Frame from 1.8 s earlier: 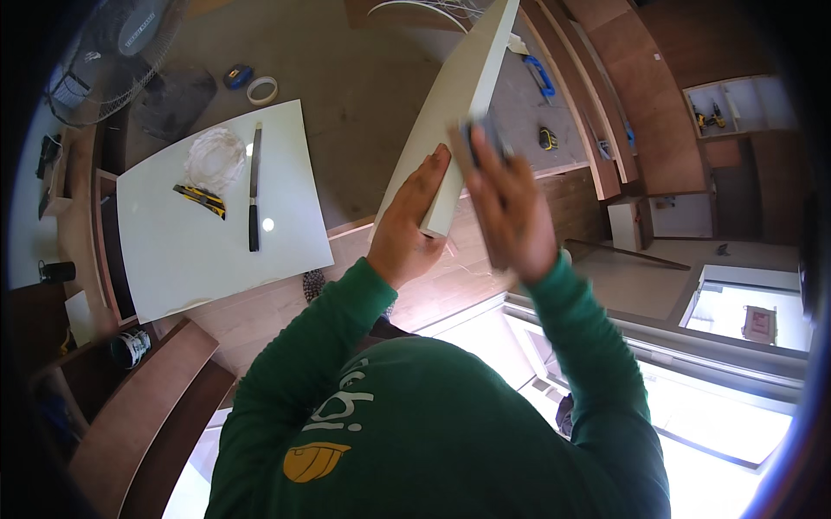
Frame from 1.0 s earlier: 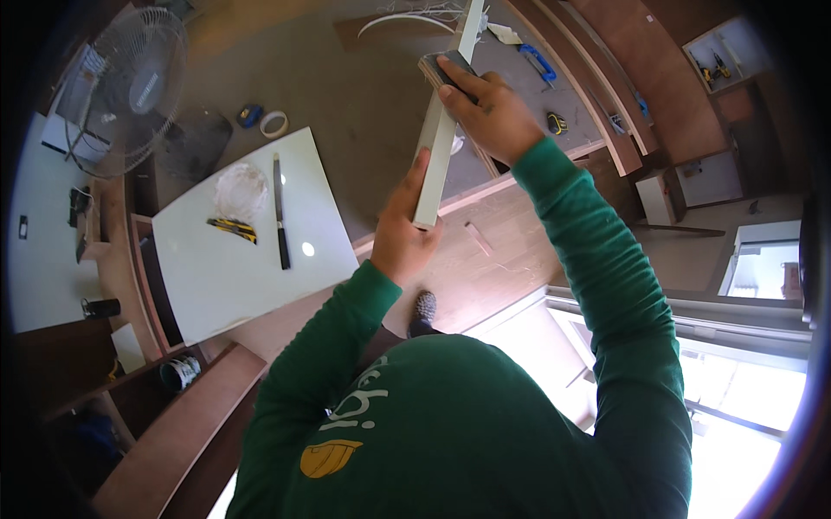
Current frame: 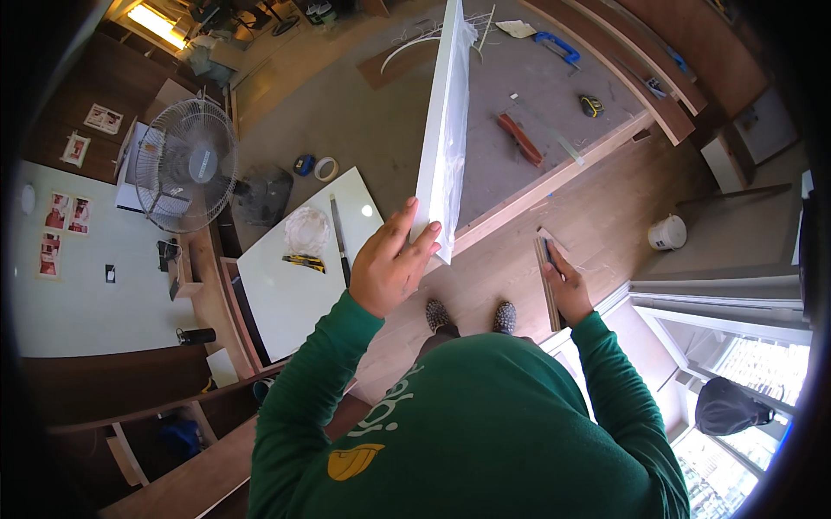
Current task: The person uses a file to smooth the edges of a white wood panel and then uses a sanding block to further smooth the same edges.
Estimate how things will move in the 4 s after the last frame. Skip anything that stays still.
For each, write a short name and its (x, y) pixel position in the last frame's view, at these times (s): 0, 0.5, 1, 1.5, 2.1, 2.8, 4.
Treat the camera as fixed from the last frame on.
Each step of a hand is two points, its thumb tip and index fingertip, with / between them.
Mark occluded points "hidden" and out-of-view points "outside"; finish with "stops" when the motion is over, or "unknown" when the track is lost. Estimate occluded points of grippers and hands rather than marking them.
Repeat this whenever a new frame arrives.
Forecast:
white wood panel: (445, 127) (449, 120) (431, 125) (427, 125) (430, 120) (443, 109) (428, 116)
gray sanding block: (549, 280) (546, 285) (523, 252) (463, 240) (441, 227) (439, 137) (516, 156)
left hand: (433, 246)/(439, 221) (424, 240)/(426, 202) (429, 229)/(405, 181) (448, 228)/(417, 176) (457, 231)/(421, 178) (454, 229)/(427, 180) (437, 226)/(409, 182)
right hand: (545, 265)/(549, 242) (534, 283)/(545, 262) (520, 261)/(526, 219) (468, 275)/(459, 220) (449, 259)/(432, 211) (443, 174)/(431, 132) (515, 164)/(520, 128)

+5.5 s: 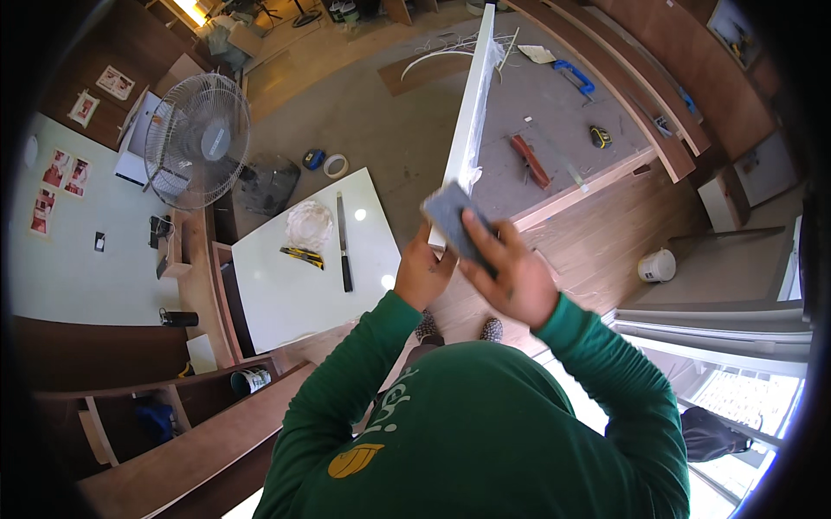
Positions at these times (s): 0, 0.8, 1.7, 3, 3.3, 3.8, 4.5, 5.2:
white wood panel: (471, 123) (469, 119) (493, 126) (459, 100) (455, 111) (451, 114) (440, 105) (440, 117)
gray sanding block: (461, 231) (452, 221) (565, 295) (465, 160) (478, 71) (472, 53) (459, 165) (457, 105)
left hand: (451, 247)/(433, 203) (448, 246)/(435, 203) (446, 210)/(452, 155) (457, 233)/(449, 170) (456, 233)/(446, 164) (452, 235)/(444, 163) (438, 231)/(431, 167) (448, 232)/(438, 164)
right hand: (469, 258)/(473, 203) (464, 249)/(460, 196) (572, 285)/(567, 276) (466, 189)/(460, 150) (476, 93)/(477, 72) (470, 74)/(473, 56) (457, 168)/(456, 129) (455, 129)/(456, 99)

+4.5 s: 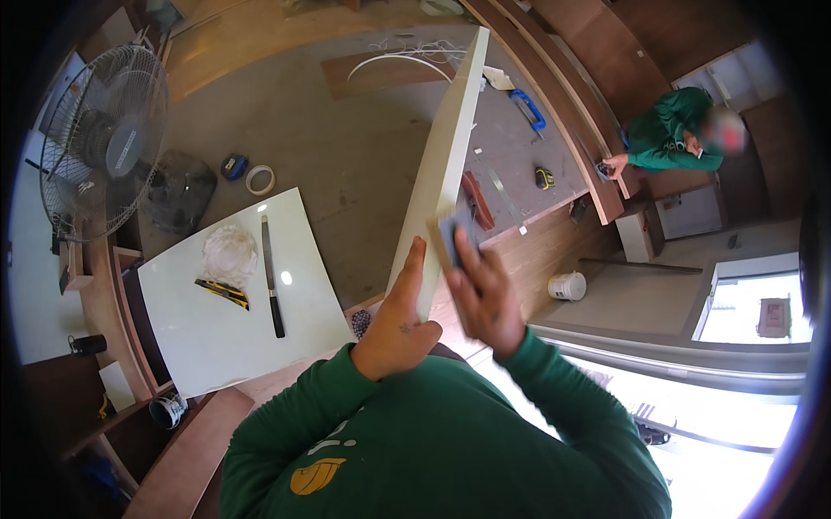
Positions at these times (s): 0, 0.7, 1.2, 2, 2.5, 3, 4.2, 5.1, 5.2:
white wood panel: (443, 169) (439, 183) (443, 186) (486, 164) (498, 168) (506, 159) (484, 154) (489, 140) (484, 139)
gray sanding block: (457, 253) (466, 179) (459, 192) (513, 253) (501, 213) (510, 173) (484, 80) (509, 39) (503, 36)
left hand: (428, 324)/(418, 243) (436, 324)/(430, 244) (436, 328)/(430, 246) (457, 267)/(483, 204) (495, 175)/(513, 130) (483, 253)/(499, 201) (469, 274)/(462, 197) stops
right hand: (452, 254)/(459, 208) (458, 207)/(463, 167) (448, 220)/(455, 175) (526, 239)/(528, 222) (525, 195)/(518, 181) (537, 183)/(539, 147) (490, 100)/(488, 76) (502, 39)/(502, 29) (504, 39)/(501, 28)

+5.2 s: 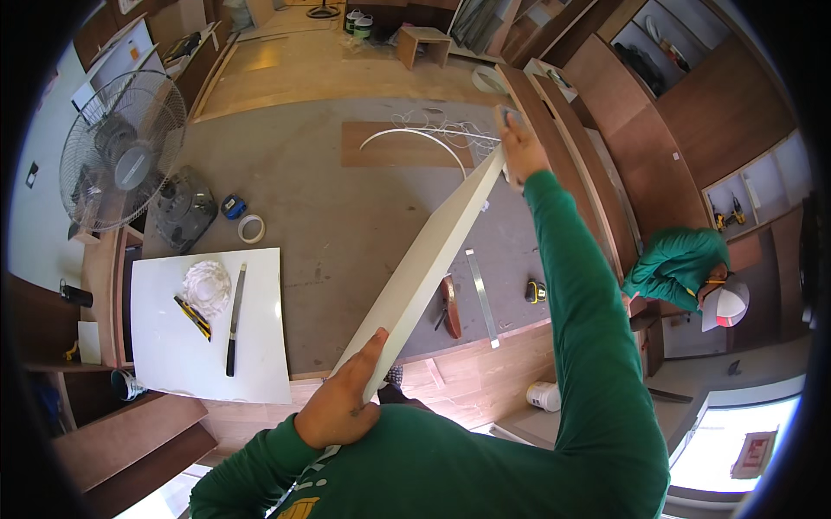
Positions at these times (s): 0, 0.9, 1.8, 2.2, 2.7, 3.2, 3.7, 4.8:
white wood panel: (422, 266) (421, 267) (411, 280) (438, 274) (425, 280) (429, 274) (428, 275) (431, 265)
gray sanding block: (506, 130) (475, 214) (440, 283) (552, 190) (500, 310) (470, 294) (470, 303) (470, 303)
flat metal file: (482, 297) (482, 297) (482, 297) (482, 297) (482, 297) (482, 297) (482, 297) (576, 254)
left hand: (365, 403)/(382, 328) (361, 404)/(376, 331) (353, 398)/(369, 324) (358, 395)/(374, 323) (360, 380)/(356, 330) (358, 373)/(350, 327) (367, 351)/(355, 304) (421, 272)/(409, 228)
right hand: (499, 135)/(503, 120) (467, 237)/(472, 203) (422, 301)/(429, 260) (525, 164)/(535, 156) (491, 291)/(481, 299) (450, 297)/(466, 283) (474, 333)/(488, 325) (515, 245)/(511, 241)

